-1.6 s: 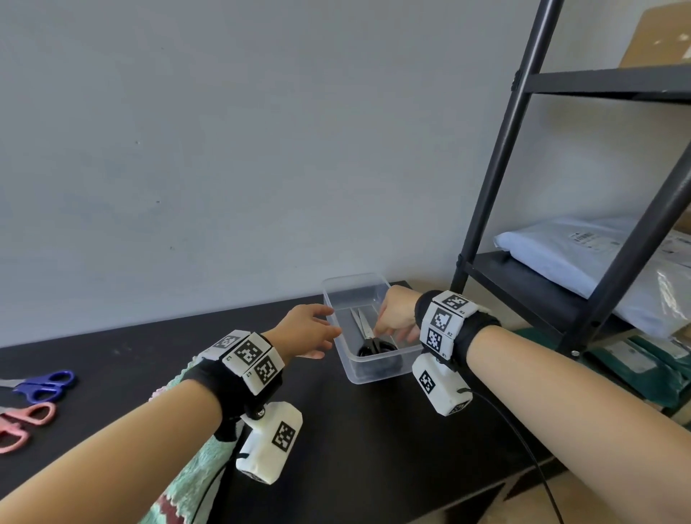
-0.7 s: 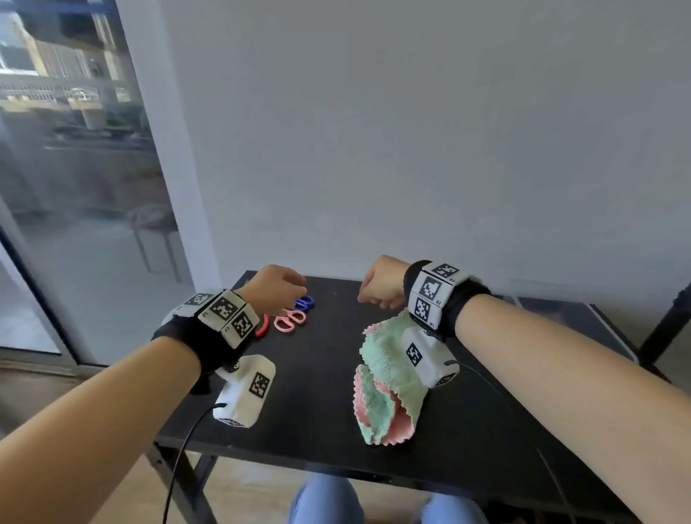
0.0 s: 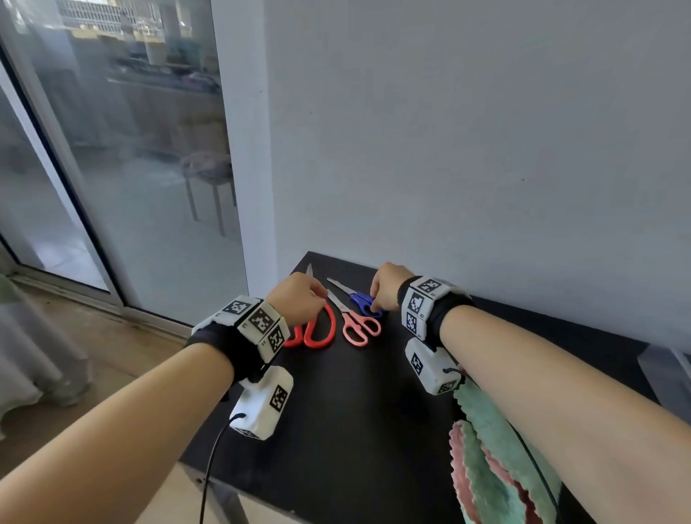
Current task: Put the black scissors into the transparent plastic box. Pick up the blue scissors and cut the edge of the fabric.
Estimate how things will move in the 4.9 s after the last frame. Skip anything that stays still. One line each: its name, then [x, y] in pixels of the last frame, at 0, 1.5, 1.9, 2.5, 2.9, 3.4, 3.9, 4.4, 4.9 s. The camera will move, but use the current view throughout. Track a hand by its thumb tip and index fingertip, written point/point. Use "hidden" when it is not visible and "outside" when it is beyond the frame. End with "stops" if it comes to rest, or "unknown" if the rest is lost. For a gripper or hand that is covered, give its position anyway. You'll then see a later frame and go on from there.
blue-handled scissors: [358, 298] [452, 340] [477, 385] [485, 389] [460, 388] [430, 383] [434, 375] [487, 374] [525, 402]
green and pink fabric cloth: [499, 465] [499, 465] [499, 465] [499, 465] [499, 465] [492, 449] [487, 450] [512, 447] [511, 466]
left hand: [317, 297]/[326, 295] [467, 345]/[465, 351] [498, 389]/[497, 391] [498, 391]/[498, 393] [472, 385]/[464, 394] [445, 380]/[444, 392] [447, 369]/[447, 381] [507, 369]/[507, 377] [549, 402]/[541, 406]
right hand: [371, 308]/[375, 297] [467, 382]/[494, 359] [494, 424]/[494, 409] [502, 433]/[491, 411] [503, 430]/[493, 407] [480, 395]/[461, 375] [483, 407]/[471, 376] [551, 374]/[544, 374] [560, 412]/[546, 407]

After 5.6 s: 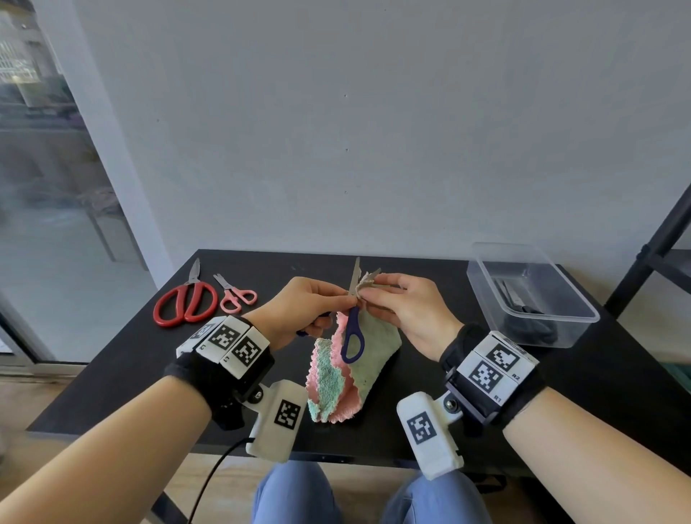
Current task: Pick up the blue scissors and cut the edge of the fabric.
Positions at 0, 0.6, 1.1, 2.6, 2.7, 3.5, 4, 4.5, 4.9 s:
blue-handled scissors: [352, 311] [357, 294] [358, 248] [370, 237] [370, 235] [372, 239] [374, 237] [372, 241] [371, 234]
green and pink fabric cloth: [351, 364] [346, 350] [347, 294] [362, 275] stops
left hand: [353, 302]/[357, 309] [356, 286]/[358, 288] [356, 238]/[361, 243] [370, 230]/[372, 238] [369, 229]/[372, 236] [369, 232]/[372, 240] [373, 229]/[376, 237] [371, 234]/[372, 243] [372, 229]/[370, 237]
right hand: [361, 290]/[363, 281] [359, 271]/[362, 268] [367, 224]/[386, 219] [383, 217]/[404, 211] [375, 219]/[394, 214] [386, 217]/[412, 212] [377, 221]/[403, 215] [390, 219]/[415, 211] [382, 221]/[393, 212]

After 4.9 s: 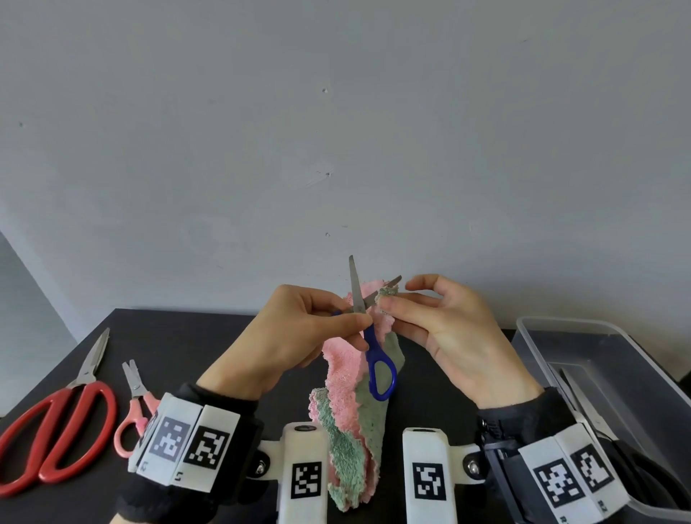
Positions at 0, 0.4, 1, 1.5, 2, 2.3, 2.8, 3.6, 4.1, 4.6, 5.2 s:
blue-handled scissors: [365, 325] [365, 333] [364, 337] [332, 310] [322, 284] [320, 271] [335, 282] [353, 289] [350, 286] [336, 272] [349, 286]
green and pink fabric cloth: [353, 395] [353, 397] [355, 395] [386, 353] [382, 365] [374, 369] [370, 368] [364, 364] [355, 363] [353, 356] [348, 365]
left hand: [367, 317]/[364, 332] [368, 324]/[371, 331] [367, 330]/[360, 340] [335, 307]/[332, 319] [321, 279]/[335, 273] [332, 277]/[324, 265] [342, 281]/[350, 276] [357, 292]/[359, 287] [354, 288]/[356, 280] [337, 271]/[343, 261] [354, 288]/[353, 287]
right hand: [383, 301]/[400, 282] [369, 314]/[395, 296] [393, 299]/[443, 284] [436, 273]/[476, 266] [396, 294]/[399, 272] [381, 299]/[384, 279] [384, 291]/[378, 275] [382, 282]/[422, 275] [373, 290]/[382, 273] [394, 274]/[380, 257] [382, 283]/[417, 283]

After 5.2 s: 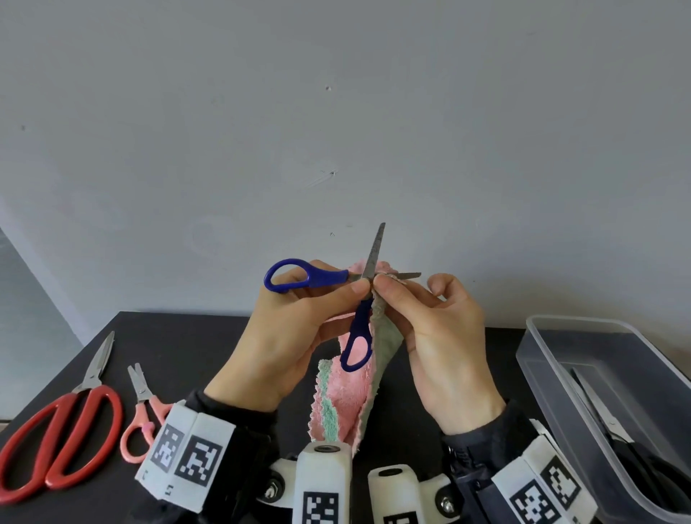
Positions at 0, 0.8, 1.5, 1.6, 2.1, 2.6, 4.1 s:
blue-handled scissors: [355, 287] [349, 291] [344, 291] [343, 290] [343, 290] [340, 288] [332, 284]
green and pink fabric cloth: [355, 367] [359, 364] [361, 357] [361, 356] [365, 356] [364, 354] [358, 380]
left hand: [361, 289]/[360, 288] [358, 290]/[352, 292] [354, 288]/[350, 286] [354, 289]/[349, 286] [353, 290]/[352, 287] [350, 288]/[351, 287] [343, 276]/[346, 291]
right hand: [389, 284]/[425, 283] [387, 284]/[426, 273] [399, 282]/[437, 281] [400, 280]/[438, 281] [401, 275]/[441, 280] [407, 273]/[444, 279] [383, 292]/[370, 283]

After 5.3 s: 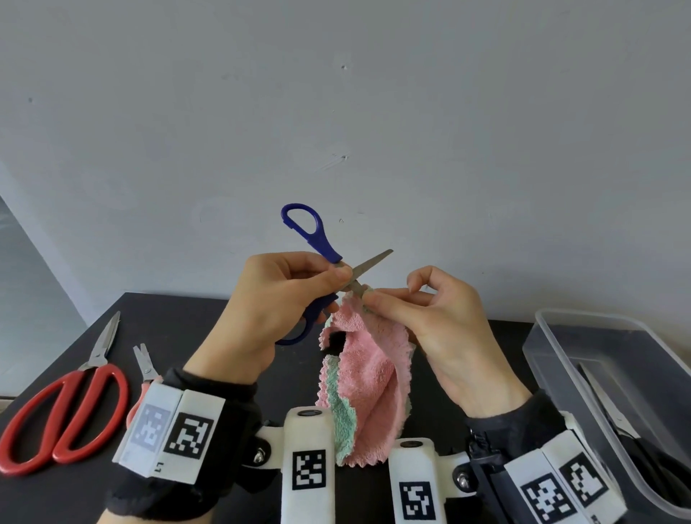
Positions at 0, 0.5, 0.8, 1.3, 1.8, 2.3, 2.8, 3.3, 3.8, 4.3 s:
blue-handled scissors: [337, 273] [329, 268] [327, 269] [302, 259] [344, 325] [354, 324] [343, 318] [346, 320] [336, 318] [316, 297]
green and pink fabric cloth: [367, 376] [370, 373] [372, 374] [383, 365] [379, 385] [381, 395] [379, 395] [376, 396] [384, 392] [382, 390]
left hand: [349, 269]/[349, 278] [341, 262]/[337, 274] [337, 262]/[337, 274] [309, 248]/[313, 265] [361, 333]/[354, 341] [368, 336]/[362, 338] [355, 327]/[352, 328] [357, 328]/[357, 328] [344, 326]/[341, 327] [328, 296]/[326, 301]
right hand: [368, 299]/[408, 288] [373, 294]/[421, 283] [379, 293]/[428, 283] [419, 281]/[459, 271] [390, 310]/[402, 291] [374, 350]/[371, 331] [377, 341]/[385, 324] [366, 341]/[367, 328] [390, 335]/[393, 325] [386, 322]/[387, 313]

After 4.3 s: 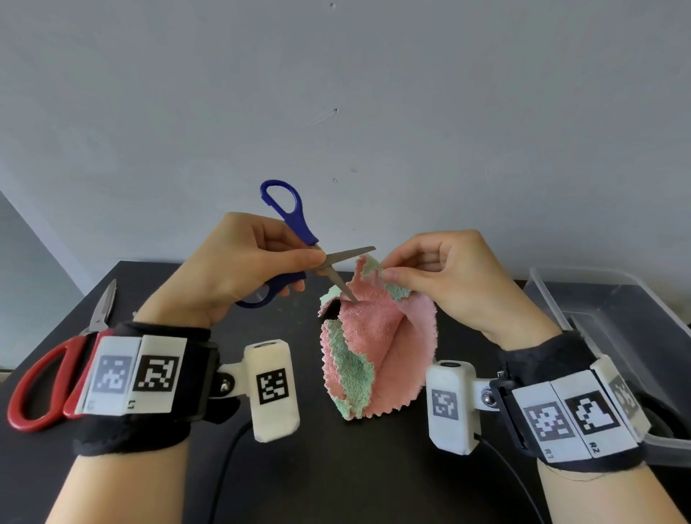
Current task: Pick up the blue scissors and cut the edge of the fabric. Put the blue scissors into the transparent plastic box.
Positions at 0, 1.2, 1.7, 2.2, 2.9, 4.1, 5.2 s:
blue-handled scissors: [311, 254] [317, 277] [352, 306] [411, 316] [672, 370] [622, 382] hidden
green and pink fabric cloth: [378, 340] [376, 373] stops
left hand: [323, 252]/[322, 257] [333, 263]/[333, 252] [301, 268]/[306, 272] [374, 317]/[388, 315] [645, 384]/[633, 342] [560, 357]/[528, 294] [51, 400]/[89, 385]
right hand: [382, 277]/[382, 268] [331, 329]/[318, 327] [358, 354]/[351, 339] [415, 334]/[405, 324] [690, 388]/[666, 358] [651, 348]/[637, 353] [164, 360]/[179, 338]

